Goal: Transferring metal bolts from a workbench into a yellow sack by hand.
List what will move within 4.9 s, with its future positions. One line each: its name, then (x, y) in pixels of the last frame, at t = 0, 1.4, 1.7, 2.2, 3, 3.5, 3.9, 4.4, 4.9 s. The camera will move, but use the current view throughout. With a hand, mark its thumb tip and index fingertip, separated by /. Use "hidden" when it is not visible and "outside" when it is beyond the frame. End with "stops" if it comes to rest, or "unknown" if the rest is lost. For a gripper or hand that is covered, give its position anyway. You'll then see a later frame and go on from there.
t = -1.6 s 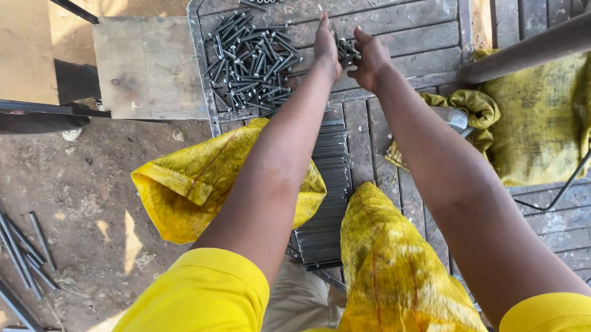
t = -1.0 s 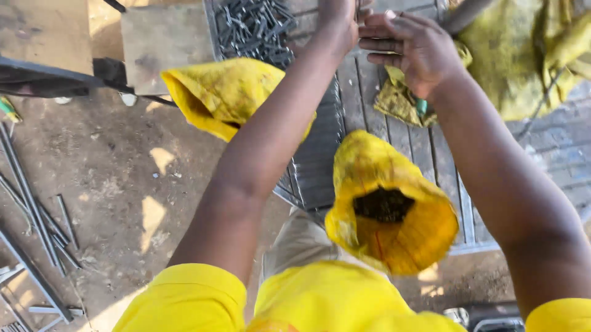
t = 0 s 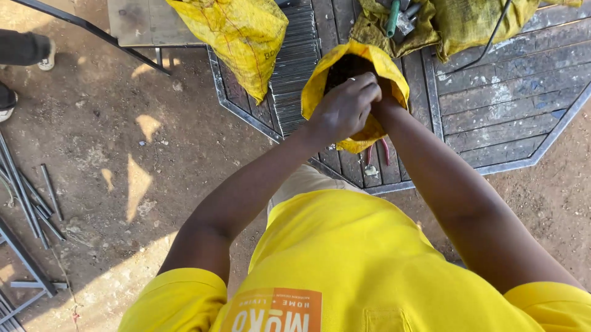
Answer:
small yellow woven sack of nuts and bolts: (356, 94) (359, 101) (363, 102) (361, 106) (365, 102) (365, 102) (365, 102) (363, 96) (362, 85)
few metal bolts: hidden hidden hidden hidden (349, 89) (350, 99) (359, 105) (339, 91) hidden
left hand: (368, 102)/(374, 93) (352, 102)/(362, 88) (348, 100)/(357, 88) (347, 73)/(355, 64) (351, 80)/(358, 72) (339, 84)/(352, 82) (349, 79)/(368, 79) (346, 65)/(347, 72) (346, 69)/(349, 43)
right hand: (345, 112)/(338, 94) (346, 123)/(339, 87) (350, 132)/(343, 95) (344, 139)/(339, 87) (373, 81)/(367, 79) (376, 84)/(379, 76) (367, 98)/(370, 88) (381, 68)/(380, 54) (400, 79)/(414, 65)

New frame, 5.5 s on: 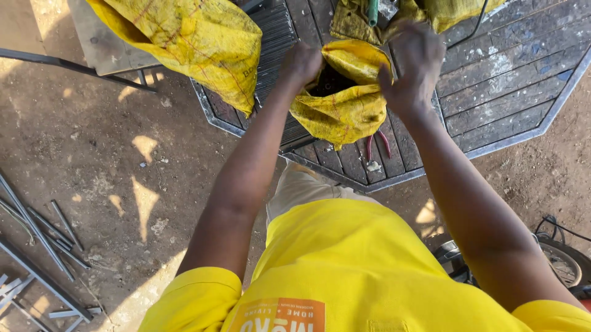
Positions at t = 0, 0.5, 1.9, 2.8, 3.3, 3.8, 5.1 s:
small yellow woven sack of nuts and bolts: (342, 94) (336, 103) (341, 105) (338, 96) (340, 90) (345, 98) (338, 108)
left hand: (314, 57)/(312, 63) (306, 55)/(308, 54) (331, 155)/(332, 145) (297, 74)/(296, 75) (319, 58)/(316, 63) (327, 72)/(328, 62) (320, 108)/(318, 102)
right hand: (380, 67)/(385, 46) (360, 156)/(359, 154) (401, 111)/(410, 114) (364, 48)/(363, 44) (331, 123)/(334, 111) (364, 151)/(360, 142) (355, 103)/(354, 93)

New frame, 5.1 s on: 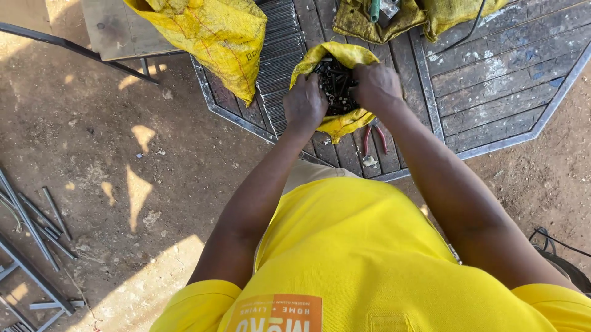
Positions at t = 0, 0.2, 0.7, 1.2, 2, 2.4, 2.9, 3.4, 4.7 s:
handful of metal bolts: hidden hidden hidden hidden hidden hidden (351, 89) (372, 83) (350, 82)
left hand: (319, 93)/(318, 87) (310, 89)/(309, 78) (317, 96)/(318, 97) (322, 94)/(316, 96) (323, 77)/(324, 84) (317, 103)/(325, 90) (337, 85)/(334, 87) (335, 80)/(328, 88) (324, 60)/(328, 63)
right hand: (353, 90)/(353, 80) (362, 80)/(360, 73) (336, 89)/(353, 87) (336, 88)/(344, 87) (337, 84)/(341, 84) (335, 102)/(334, 94) (346, 94)/(356, 88) (368, 73)/(361, 78) (343, 87)/(342, 76)

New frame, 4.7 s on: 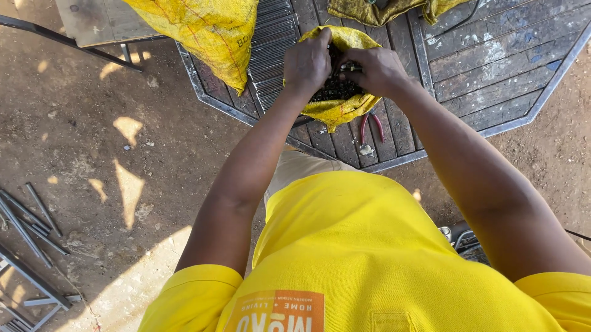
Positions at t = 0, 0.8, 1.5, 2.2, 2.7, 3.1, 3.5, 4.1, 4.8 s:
handful of metal bolts: (349, 68) (335, 64) (374, 74) (355, 72) (345, 68) (348, 65) (340, 59) (338, 32) outside
left hand: (321, 45)/(325, 49) (304, 49)/(313, 56) (331, 72)/(328, 72) (340, 79)/(333, 73) (347, 64)/(341, 64) (331, 45)/(335, 53) (327, 36)/(343, 23) (307, 9)/outside outside
right hand: (341, 75)/(341, 63) (353, 42)/(356, 54) (367, 36)/(373, 57) (354, 82)/(348, 72) (362, 64)/(361, 65) (375, 52)/(365, 51) (373, 36)/(350, 37) (354, 6)/outside unknown

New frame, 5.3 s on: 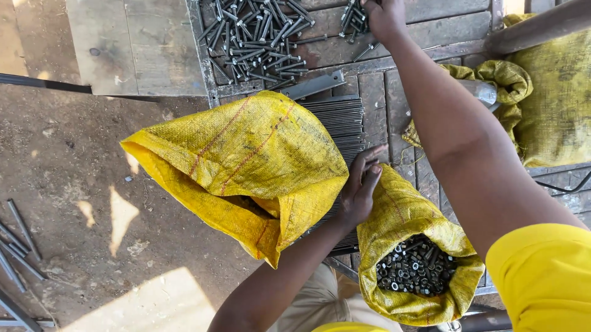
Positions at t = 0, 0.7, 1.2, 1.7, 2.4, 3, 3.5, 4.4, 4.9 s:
small yellow woven sack of nuts and bolts: (416, 251) (416, 251) (419, 252) (426, 260) (433, 272) (444, 305) (451, 311) (444, 313) outside
left hand: (375, 169)/(382, 148) (399, 214)/(396, 189) (413, 273)/(413, 264) (434, 319)/(416, 300) (463, 306)/(453, 283) (445, 272)/(444, 266) (412, 285)/(423, 284) (394, 270)/(412, 264) (425, 278)/(422, 268)
right hand: (364, 4)/outside (440, 166)/(434, 154) (468, 278)/(493, 263) (483, 269)/(488, 265) (489, 299)/(495, 291) (500, 320)/(508, 309) (495, 317)/(503, 304) (439, 301)/(432, 268) (422, 293)/(426, 275)

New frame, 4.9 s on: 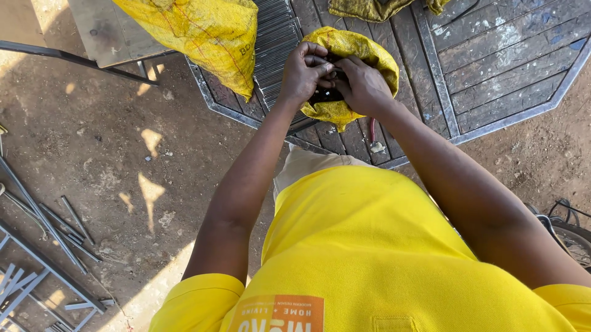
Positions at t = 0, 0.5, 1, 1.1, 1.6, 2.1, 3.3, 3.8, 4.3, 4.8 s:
small bunch of metal bolts: (331, 70) (353, 66) (339, 79) (336, 77) (322, 67) (318, 70) (339, 68) (329, 71) (319, 74) (331, 58)
left hand: (333, 66)/(327, 56) (305, 85)/(311, 84) (311, 95)/(324, 85) (311, 90)/(319, 88) (322, 64)/(328, 67) (326, 62)/(325, 83) (328, 74)/(322, 78) (310, 91)/(321, 78) (314, 65)/(318, 67) (347, 61)/(338, 66)
right hand: (337, 82)/(338, 68) (355, 74)/(353, 74) (350, 83)/(341, 80) (346, 97)/(339, 92) (327, 96)/(344, 100) (351, 68)/(352, 79) (348, 81)/(349, 77) (342, 96)/(364, 93) (358, 71)/(354, 80) (366, 32)/(359, 34)

